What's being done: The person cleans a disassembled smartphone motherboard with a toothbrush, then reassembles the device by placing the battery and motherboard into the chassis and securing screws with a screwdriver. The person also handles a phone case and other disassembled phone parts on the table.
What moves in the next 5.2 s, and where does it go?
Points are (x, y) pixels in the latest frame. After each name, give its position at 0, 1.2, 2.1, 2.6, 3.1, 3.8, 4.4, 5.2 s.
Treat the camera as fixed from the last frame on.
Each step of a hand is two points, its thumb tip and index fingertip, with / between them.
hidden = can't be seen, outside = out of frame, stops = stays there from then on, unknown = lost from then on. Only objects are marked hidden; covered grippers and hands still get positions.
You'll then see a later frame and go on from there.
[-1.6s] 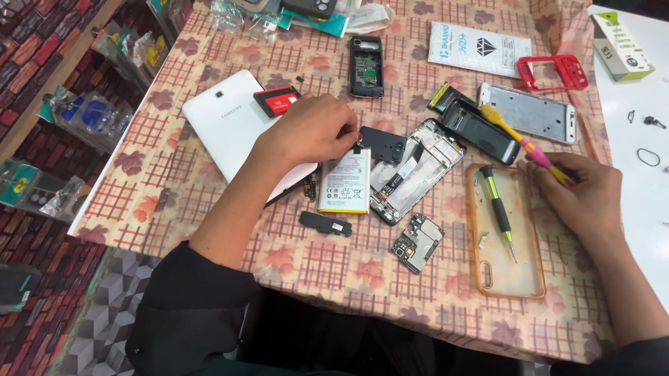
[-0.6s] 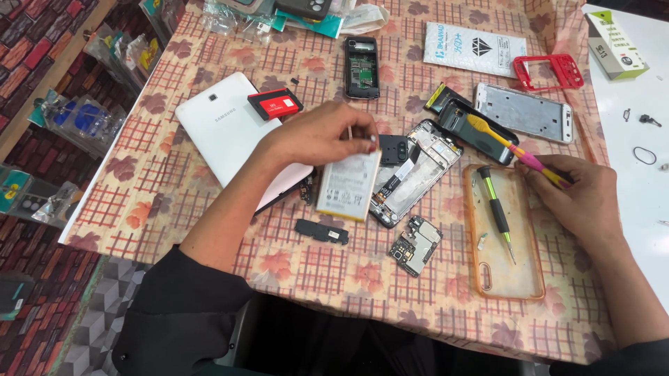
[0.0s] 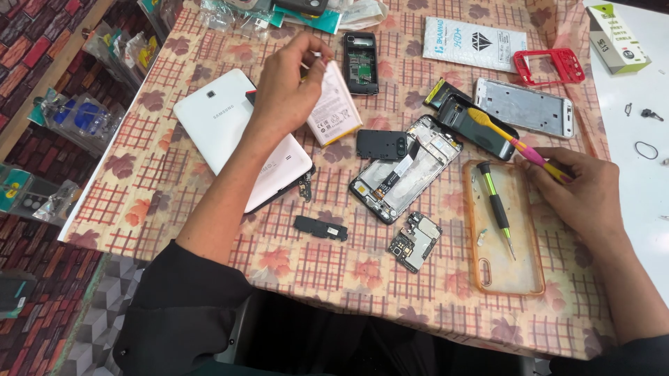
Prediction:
pink and yellow toothbrush: (521, 147) (526, 151) (528, 147) (502, 185) (528, 184) (514, 149) (521, 156) (521, 156)
open smartphone chassis with ribbon cable: (407, 169) (407, 169) (407, 169) (418, 170) (427, 190) (417, 232) stops
smartphone motherboard with silver shields: (415, 241) (415, 241) (415, 241) (415, 241) (415, 241) (415, 241) (448, 303) (443, 160)
left hand: (321, 62)/(326, 54) (335, 38)/(327, 17) (396, 148)/(381, 138) (415, 198)/(406, 126) (420, 218)/(396, 192) (398, 267)/(388, 254) (411, 176)/(408, 165) (400, 164)/(399, 161)
right hand: (532, 170)/(534, 151) (537, 173)/(540, 154) (535, 167)/(536, 154) (509, 207)/(505, 183) (551, 197)/(551, 179) (542, 184)/(538, 153) (464, 315)/(434, 294) (456, 156)/(444, 149)

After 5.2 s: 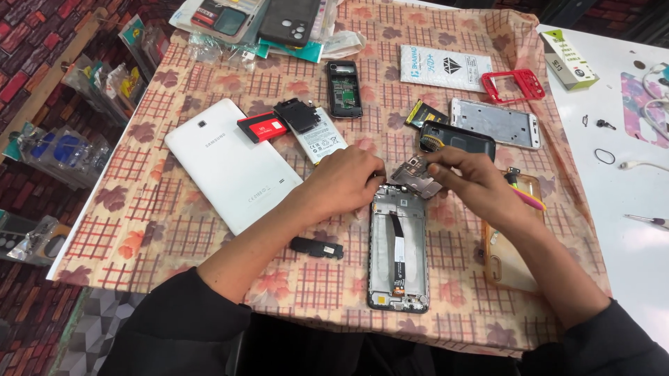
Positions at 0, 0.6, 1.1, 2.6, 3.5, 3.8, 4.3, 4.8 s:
white phone battery with yellow edge: (322, 137) (322, 137) (322, 137) (322, 137) (322, 137) (322, 137) (328, 147) (337, 134)
black plastic motherboard cover: (298, 115) (298, 115) (298, 115) (298, 115) (298, 97) (318, 121) (342, 125) (376, 143)
smartphone motherboard with silver shields: (418, 175) (396, 193) (392, 201) (393, 205) (402, 214) stops
left hand: (379, 182)/(378, 179) (381, 200)/(390, 172) (377, 185)/(380, 179) (366, 164)/(370, 161) (312, 118)/(301, 49) (330, 155)/(309, 60) (337, 159)/(342, 50) (345, 100)/(334, 63)
right hand: (430, 172)/(419, 165) (419, 188)/(402, 174) (414, 198)/(394, 176) (431, 212)/(400, 195) (415, 210)/(392, 181) (415, 214)/(392, 183) (416, 215)/(390, 184) (412, 229)/(388, 216)

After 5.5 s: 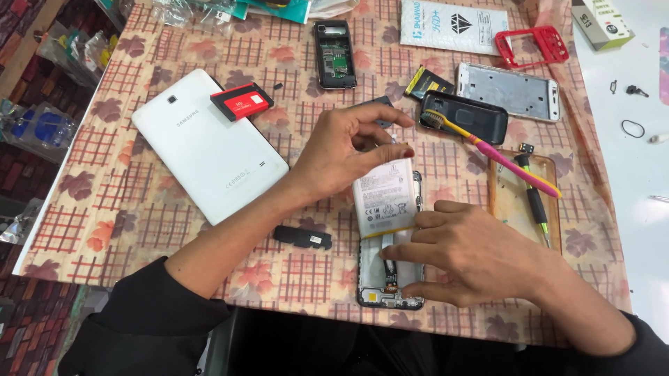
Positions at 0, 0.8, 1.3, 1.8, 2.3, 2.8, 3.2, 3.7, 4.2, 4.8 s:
white phone battery with yellow edge: (384, 196) (398, 255) stops
left hand: (407, 154)/(411, 126) (429, 216)/(436, 200) (410, 167)/(414, 157) (389, 182)/(386, 170) (387, 183)/(379, 176) (384, 183)/(378, 177) (387, 184)/(382, 178) (388, 188)/(384, 177) (383, 205)/(383, 179) (386, 205)/(385, 178)
right hand: (408, 290)/(391, 255) (465, 296)/(448, 273) (455, 190)/(442, 200) (424, 199)/(430, 210) (418, 213)/(434, 220) (424, 208)/(424, 210) (417, 209)/(422, 216) (418, 199)/(417, 207) (410, 228)/(414, 227) (414, 224)/(416, 220)

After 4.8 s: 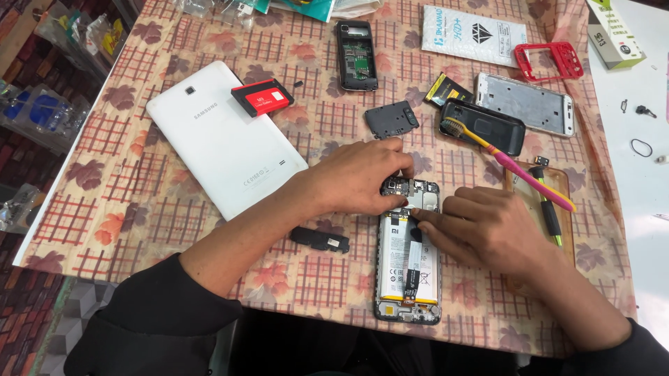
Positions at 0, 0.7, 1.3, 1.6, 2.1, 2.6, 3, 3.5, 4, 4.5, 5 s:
right hand: (430, 226)/(431, 222) (425, 231)/(423, 224) (426, 225)/(423, 218) (429, 225)/(426, 219) (430, 221)/(424, 214) (419, 239)/(425, 225) (424, 244)/(426, 226) (416, 241)/(418, 219) (419, 242)/(419, 213) (419, 244)/(411, 212) (425, 245)/(419, 214)

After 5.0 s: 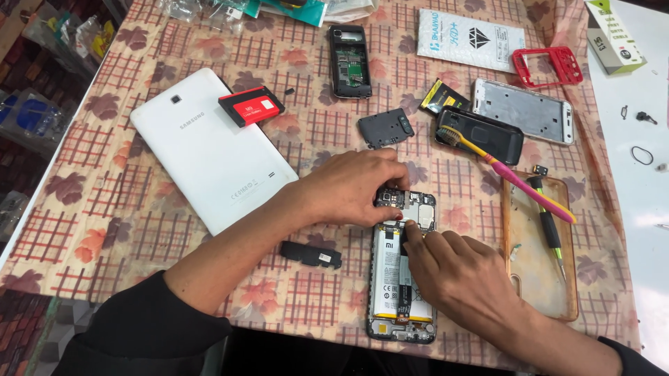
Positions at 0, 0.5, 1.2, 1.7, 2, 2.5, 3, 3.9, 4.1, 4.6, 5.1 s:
left hand: (395, 221)/(395, 190) (397, 199)/(394, 190) (334, 88)/(334, 89) (347, 120)/(346, 115) (340, 101)/(342, 103) (314, 83)/(314, 77) (305, 141)/(309, 134) (383, 244)/(394, 204) (386, 243)/(396, 205) (396, 255)/(397, 203) (394, 276)/(417, 193)
right hand: (420, 255)/(413, 224) (421, 238)/(408, 223) (424, 242)/(414, 228) (420, 247)/(412, 230) (428, 241)/(415, 225) (429, 237)/(415, 218) (430, 236)/(419, 218) (424, 242)/(408, 228) stops

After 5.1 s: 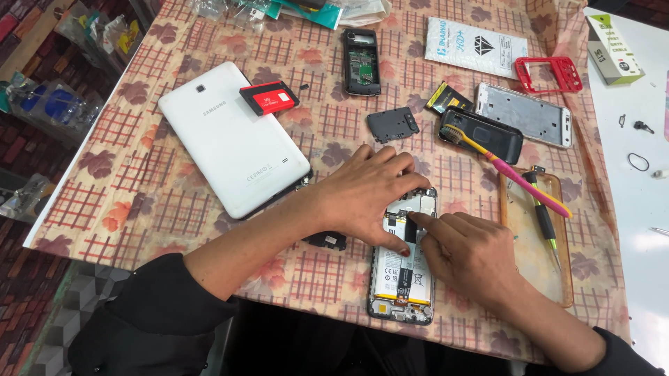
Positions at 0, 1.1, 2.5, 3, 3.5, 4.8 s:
left hand: (398, 263)/(423, 186) (401, 270)/(424, 189) (401, 270)/(418, 190) (400, 271)/(419, 190) (381, 180)/(384, 144) (398, 219)/(434, 185)

